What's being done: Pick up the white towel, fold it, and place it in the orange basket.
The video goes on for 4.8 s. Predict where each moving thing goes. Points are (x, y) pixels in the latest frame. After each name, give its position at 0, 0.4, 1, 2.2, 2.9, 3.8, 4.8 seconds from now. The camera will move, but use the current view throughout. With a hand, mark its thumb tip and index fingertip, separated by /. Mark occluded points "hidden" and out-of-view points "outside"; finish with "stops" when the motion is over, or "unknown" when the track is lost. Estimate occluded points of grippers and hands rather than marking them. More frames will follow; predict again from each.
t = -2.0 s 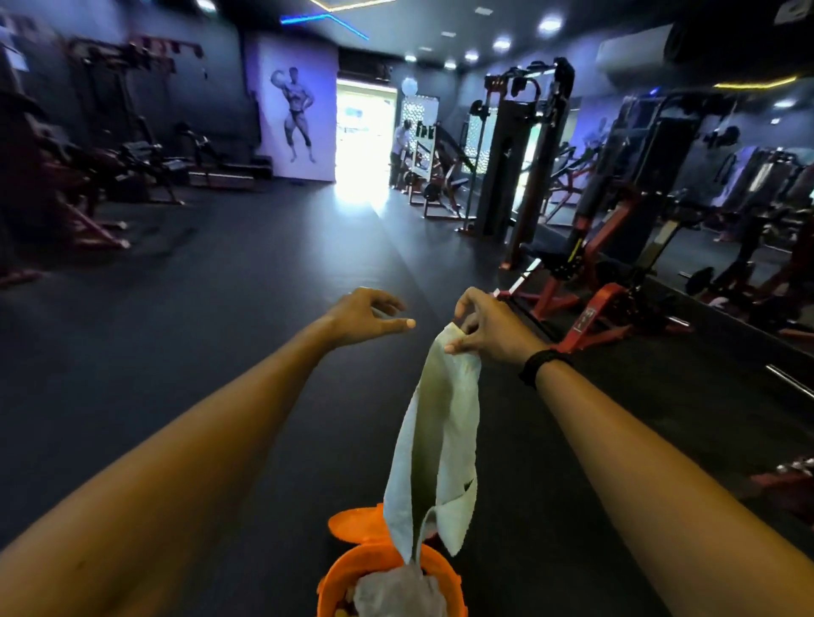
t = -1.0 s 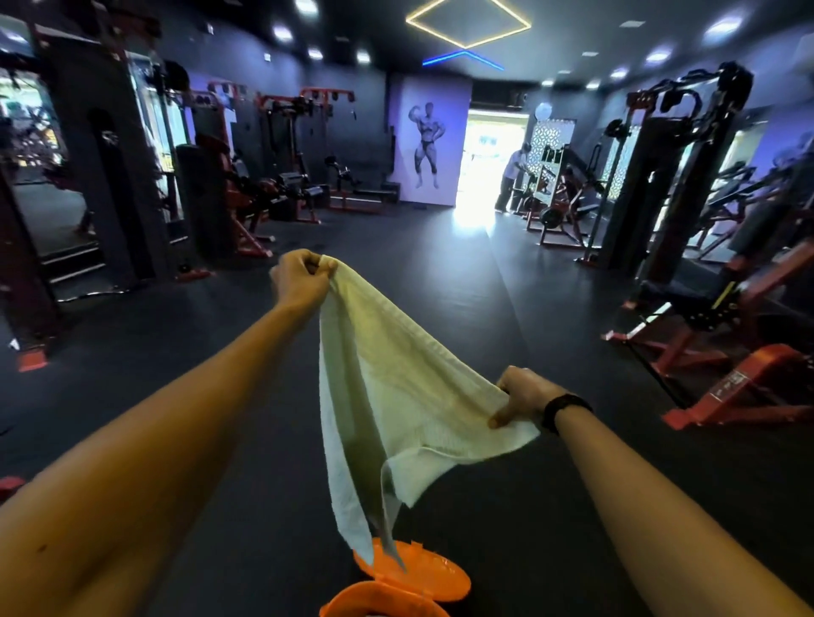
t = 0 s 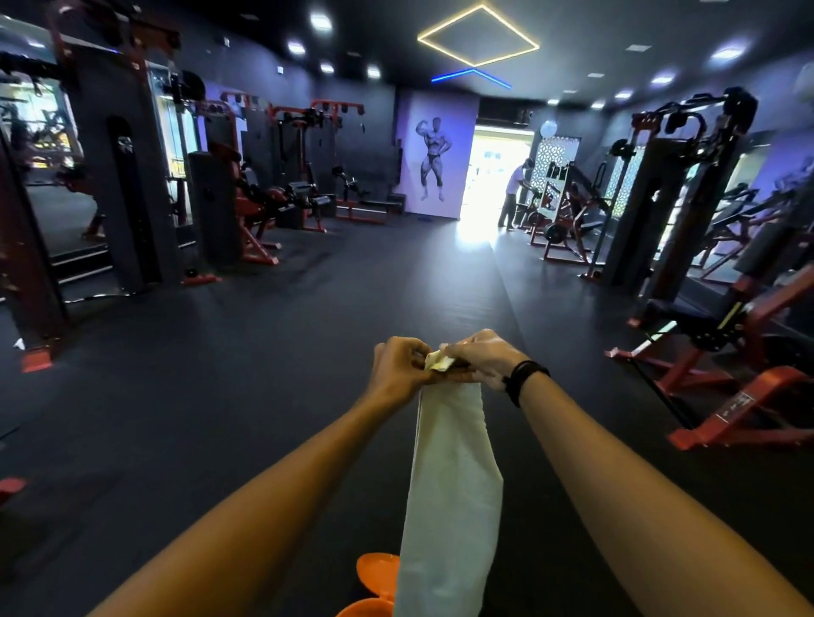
white towel: (450, 490) (390, 447) (422, 460) (443, 446) (438, 415) (445, 427) (504, 477)
left hand: (446, 375)/(432, 359) (423, 346)/(431, 338) (362, 357)/(372, 340) (426, 371)/(415, 364) (421, 356)/(408, 353) (425, 399)/(401, 360) (406, 423)/(399, 418)
right hand: (438, 347)/(440, 360) (452, 406)/(458, 392) (470, 362)/(482, 359) (516, 380)/(512, 371) (511, 367)/(515, 366) (517, 411)/(521, 381) (504, 447)/(516, 440)

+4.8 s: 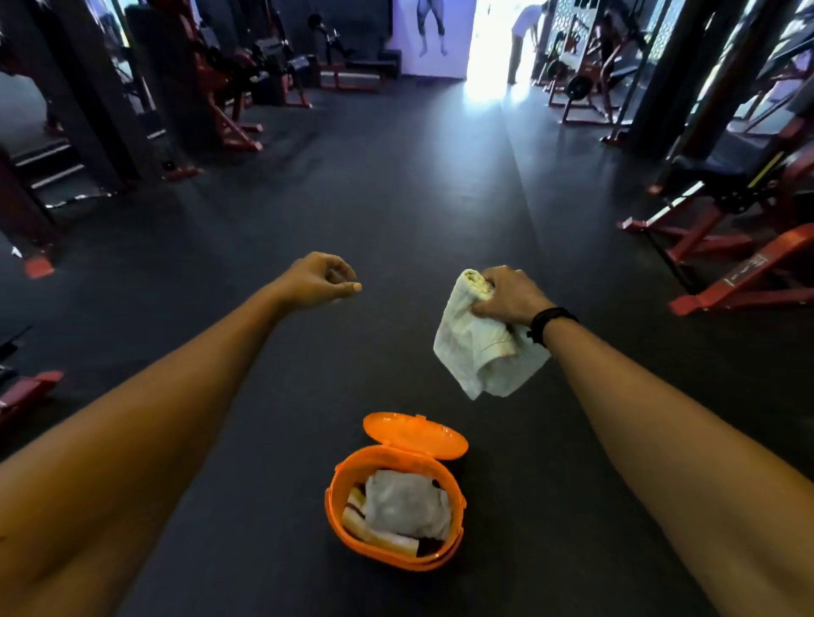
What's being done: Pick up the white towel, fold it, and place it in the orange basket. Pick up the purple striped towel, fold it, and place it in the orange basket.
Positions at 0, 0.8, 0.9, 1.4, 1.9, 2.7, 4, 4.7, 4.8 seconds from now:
white towel: (483, 341) (434, 482) (409, 490) (366, 497) (366, 497) hidden hidden hidden hidden
left hand: (361, 288)/(355, 284) (332, 390)/(330, 389) (330, 399)/(329, 397) (342, 378)/(341, 370) (410, 270)/(407, 255) (670, 192)/(654, 161) unknown
right hand: (471, 308)/(483, 300) (419, 431)/(429, 425) (422, 438)/(434, 425) (437, 415)/(453, 402) (501, 289)/(525, 278) outside unknown

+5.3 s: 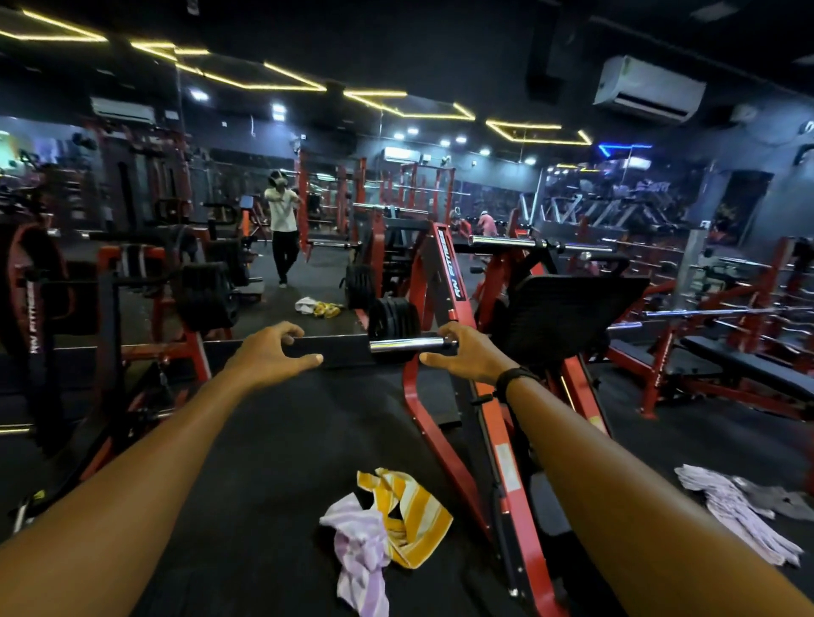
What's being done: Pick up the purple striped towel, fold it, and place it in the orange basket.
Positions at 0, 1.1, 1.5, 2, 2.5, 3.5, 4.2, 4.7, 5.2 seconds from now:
purple striped towel: (361, 550) (361, 550) (361, 550) (361, 550) (360, 549) (371, 382) (359, 312) (310, 316) (252, 330)
left hand: (323, 356)/(306, 335) (355, 413)/(344, 411) (350, 496)/(344, 494) (345, 575)/(339, 573) (341, 577)/(337, 574) (334, 320)/(330, 317) (300, 234)/(293, 230) (264, 240)/(252, 235) (150, 287)/(121, 277)
right hand: (420, 358)/(438, 337) (386, 425)/(393, 419) (385, 514)/(393, 511) (379, 612)/(389, 612) (375, 586)/(377, 591) (365, 309)/(366, 314) (349, 227)/(349, 234) (319, 217)/(318, 224) (230, 220)/(229, 230)

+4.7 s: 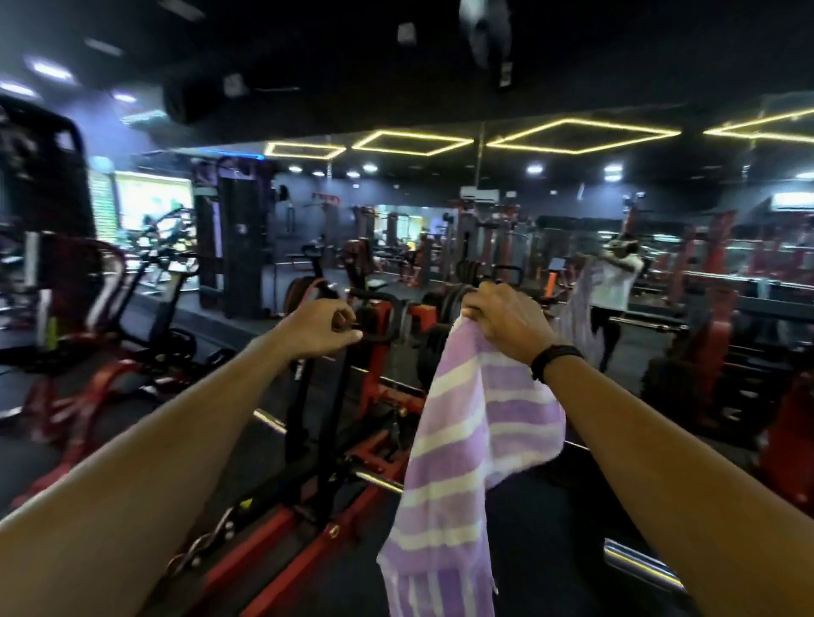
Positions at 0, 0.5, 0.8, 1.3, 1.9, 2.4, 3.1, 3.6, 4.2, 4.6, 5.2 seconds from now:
purple striped towel: (460, 464) (291, 482) outside hidden hidden hidden hidden hidden hidden hidden hidden
left hand: (361, 335)/(354, 324) outside unknown
right hand: (473, 304)/(474, 317) (176, 308)/(186, 325) outside unknown

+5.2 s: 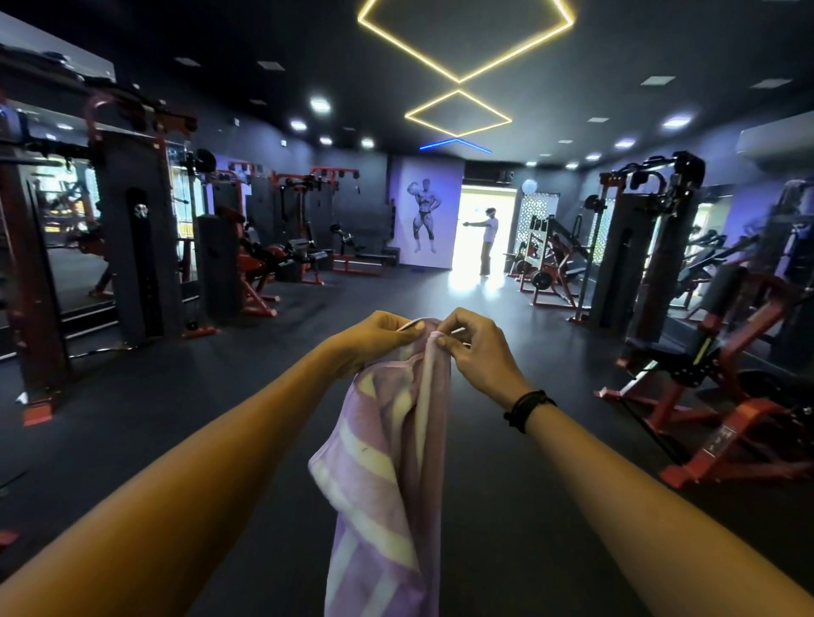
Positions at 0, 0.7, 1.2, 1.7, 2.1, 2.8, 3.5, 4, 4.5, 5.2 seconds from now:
purple striped towel: (388, 477) (433, 458) (438, 461) (434, 498) (430, 443) (406, 459) (400, 454) (403, 466) (388, 459) (406, 452)
left hand: (423, 331)/(422, 353) (319, 369)/(310, 369) (338, 316)/(334, 310) (358, 388)/(340, 391) (362, 382)/(372, 369) (353, 378)/(356, 366) (348, 349)/(352, 361) (355, 355)/(348, 345) (322, 308)/(319, 309) (321, 313)/(316, 296)
right hand: (433, 336)/(441, 338) (530, 314)/(526, 318) (567, 325)/(565, 321) (540, 388)/(545, 387) (515, 394)/(507, 378) (495, 368)/(490, 366) (493, 366)/(492, 376) (502, 344)/(494, 351) (510, 320)/(503, 326) (508, 332)/(511, 319)

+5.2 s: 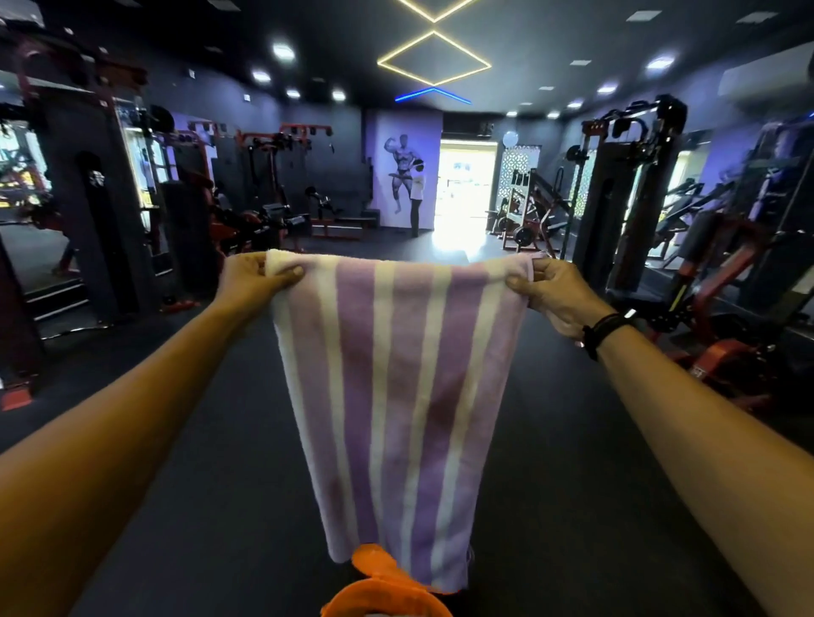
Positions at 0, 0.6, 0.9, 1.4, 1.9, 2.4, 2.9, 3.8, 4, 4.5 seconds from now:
purple striped towel: (401, 407) (411, 442) (405, 457) (389, 391) (387, 403) (380, 368) (385, 400) (402, 430) (402, 406) (420, 408)
left hand: (302, 272)/(296, 253) (309, 325)/(302, 315) (314, 367)/(290, 364) (331, 324)/(331, 315) (318, 311)/(323, 299) (302, 281)/(275, 278) (307, 323)/(298, 308) (392, 294)/(382, 291) (393, 295)/(380, 261) (411, 255)/(382, 252)
right hand: (499, 282)/(502, 269) (506, 305)/(519, 310) (510, 355)/(521, 332) (492, 317)/(490, 314) (482, 300)/(475, 296) (468, 316)/(477, 291) (474, 328)/(491, 322) (390, 332)/(409, 296) (425, 312)/(438, 278) (429, 357)/(427, 316)

